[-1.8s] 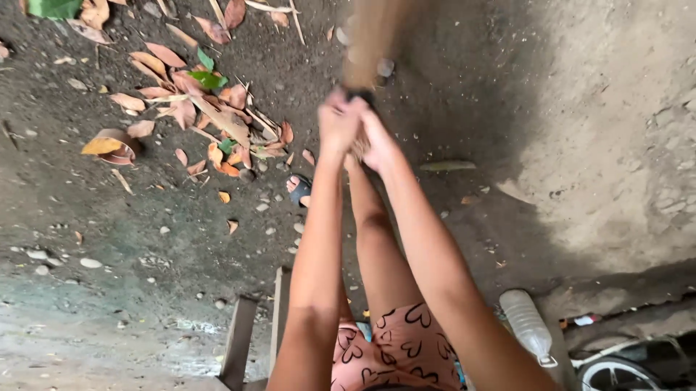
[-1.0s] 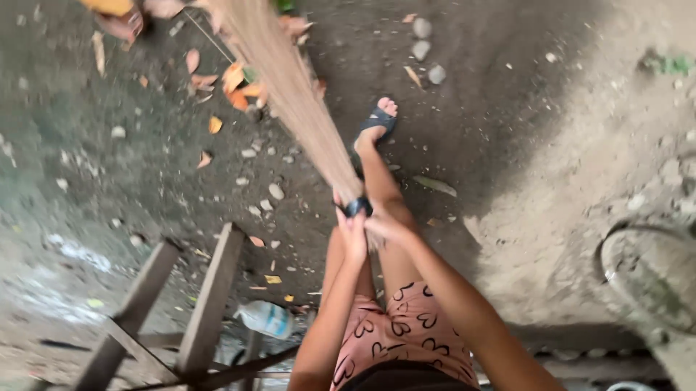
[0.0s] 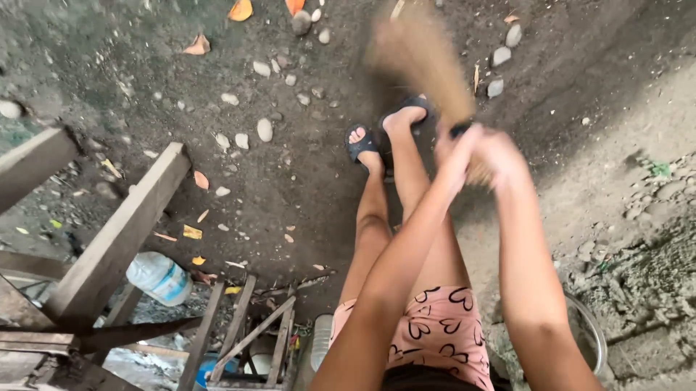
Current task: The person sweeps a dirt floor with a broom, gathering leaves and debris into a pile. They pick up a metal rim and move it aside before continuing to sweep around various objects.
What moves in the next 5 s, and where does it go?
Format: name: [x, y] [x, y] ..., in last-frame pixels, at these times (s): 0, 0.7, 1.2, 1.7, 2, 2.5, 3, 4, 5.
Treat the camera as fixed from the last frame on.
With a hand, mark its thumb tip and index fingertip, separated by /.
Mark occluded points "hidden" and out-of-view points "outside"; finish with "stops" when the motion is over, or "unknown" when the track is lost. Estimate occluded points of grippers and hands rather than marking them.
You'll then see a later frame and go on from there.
stick broom with black band: [435, 81] [316, 68] [249, 96] outside [223, 41] outside outside [476, 73] outside
left hand: [469, 131]/[459, 117] [366, 113]/[347, 104] [301, 185]/[287, 167] [329, 58]/[319, 37] [283, 132]/[282, 124] outside outside [526, 60]/[504, 38] outside
right hand: [461, 140]/[456, 143] [360, 127]/[355, 129] [300, 192]/[303, 173] [321, 71]/[322, 61] [279, 144]/[280, 129] outside outside [502, 55]/[491, 42] outside

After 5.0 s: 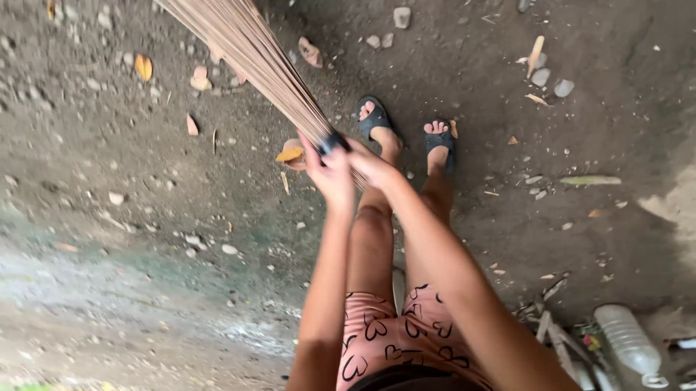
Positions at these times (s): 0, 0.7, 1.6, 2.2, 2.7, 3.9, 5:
stick broom with black band: [277, 81] [455, 62] outside outside outside outside outside
pile of leaves and twigs: [439, 31] [439, 31] [439, 31] outside outside stops
left hand: [340, 148]/[313, 130] [465, 156]/[455, 141] [522, 107]/[508, 73] outside outside outside outside
right hand: [332, 159]/[328, 149] [452, 156]/[446, 152] [508, 94]/[506, 81] outside outside outside outside

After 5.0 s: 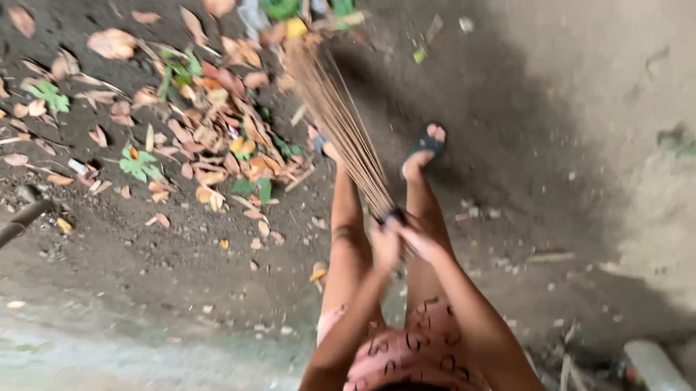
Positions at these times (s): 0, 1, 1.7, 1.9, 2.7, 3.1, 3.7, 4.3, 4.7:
stick broom with black band: [343, 136] [335, 115] [272, 96] [141, 165] [22, 290] outside [68, 221] outside outside
pile of leaves and twigs: [212, 130] [212, 130] [212, 130] [189, 125] [136, 119] stops
left hand: [395, 215]/[392, 215] [320, 197]/[326, 194] [294, 164]/[300, 161] [249, 197]/[258, 184] [92, 272]/[113, 261] outside/[28, 263] [78, 268]/[100, 226] outside outside
right hand: [393, 222]/[387, 216] [316, 201]/[313, 202] [293, 171]/[290, 167] [241, 212]/[238, 187] [88, 364]/[136, 316] outside/[34, 319] [150, 229]/[175, 220] [221, 373]/[208, 263] [484, 144]/[537, 21]

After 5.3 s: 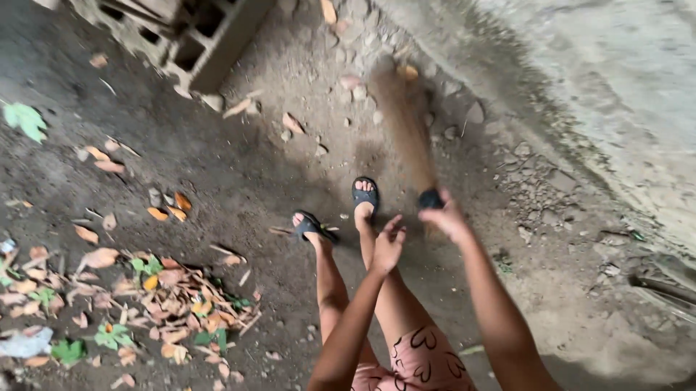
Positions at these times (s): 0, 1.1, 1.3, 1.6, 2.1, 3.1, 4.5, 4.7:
stick broom with black band: [409, 141] [425, 166] [412, 116] [327, 162] [372, 118] [294, 130] [177, 190] [151, 187]
left hand: [402, 230]/[397, 217] [383, 231]/[384, 218] [376, 234]/[376, 222] [362, 234]/[361, 223] [361, 235]/[361, 224] [352, 244]/[350, 233] [278, 283]/[273, 273] [273, 282]/[267, 272]
right hand: [421, 213]/[430, 188] [504, 233]/[495, 193] [443, 185]/[447, 158] [416, 202]/[402, 169] [443, 167]/[437, 131] [339, 162]/[337, 146] [211, 223]/[213, 208] [179, 206]/[185, 202]

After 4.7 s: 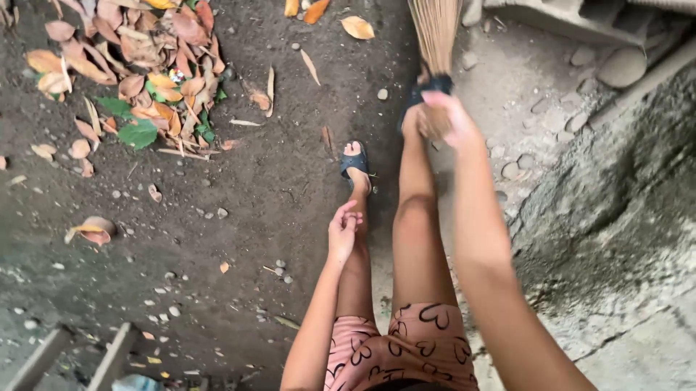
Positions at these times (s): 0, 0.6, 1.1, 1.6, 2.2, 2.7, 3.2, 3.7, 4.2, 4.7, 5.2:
stick broom with black band: [435, 43] outside outside [317, 134] [276, 123] [261, 70] [225, 46] [214, 281] [118, 224] [258, 157] [108, 291]
left hand: [353, 215]/[355, 201] [391, 162]/[390, 147] [387, 163]/[382, 149] [377, 197]/[365, 189] [385, 201]/[375, 190] [389, 209]/[379, 196] [365, 208]/[356, 193] [251, 257]/[263, 233] [279, 298]/[185, 227] [287, 214]/[302, 195] [230, 306]/[242, 260]
right hand: [428, 96]/[425, 95] [421, 67]/[421, 46] outside [359, 141]/[362, 147] [317, 150]/[320, 141] [302, 77]/[307, 80] [378, 145]/[368, 101] [367, 358]/[352, 298] [176, 300]/[195, 232] [280, 226]/[277, 158] outside/[279, 302]

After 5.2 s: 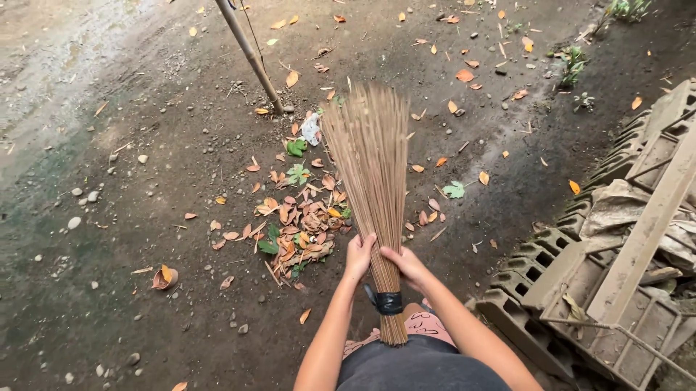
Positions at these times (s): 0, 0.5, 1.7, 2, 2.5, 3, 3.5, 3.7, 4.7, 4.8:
stick broom with black band: [377, 206] [370, 216] [287, 334] [324, 235] [281, 278] [314, 198] [304, 219] [306, 198] [231, 286] [272, 233]
pile of leaves and twigs: [302, 212] [302, 212] [302, 212] [280, 205] [335, 182] [309, 183] [312, 183] [311, 175] [305, 183] [305, 183]
left hand: [373, 235]/[376, 234] [365, 240]/[368, 245] [320, 323]/[319, 328] [356, 233]/[354, 240] [322, 280]/[308, 285] [325, 238]/[315, 227] [323, 230]/[310, 233] [318, 233]/[304, 220] [273, 272]/[277, 275] [294, 243]/[290, 245]
right hand: [386, 245]/[384, 241] [375, 251]/[375, 251] [383, 234]/[386, 232] [397, 229]/[401, 230] [384, 229]/[384, 228] [370, 230]/[371, 229] [375, 239]/[377, 241] [373, 237]/[376, 239] [340, 246]/[341, 248] [336, 245]/[337, 247]

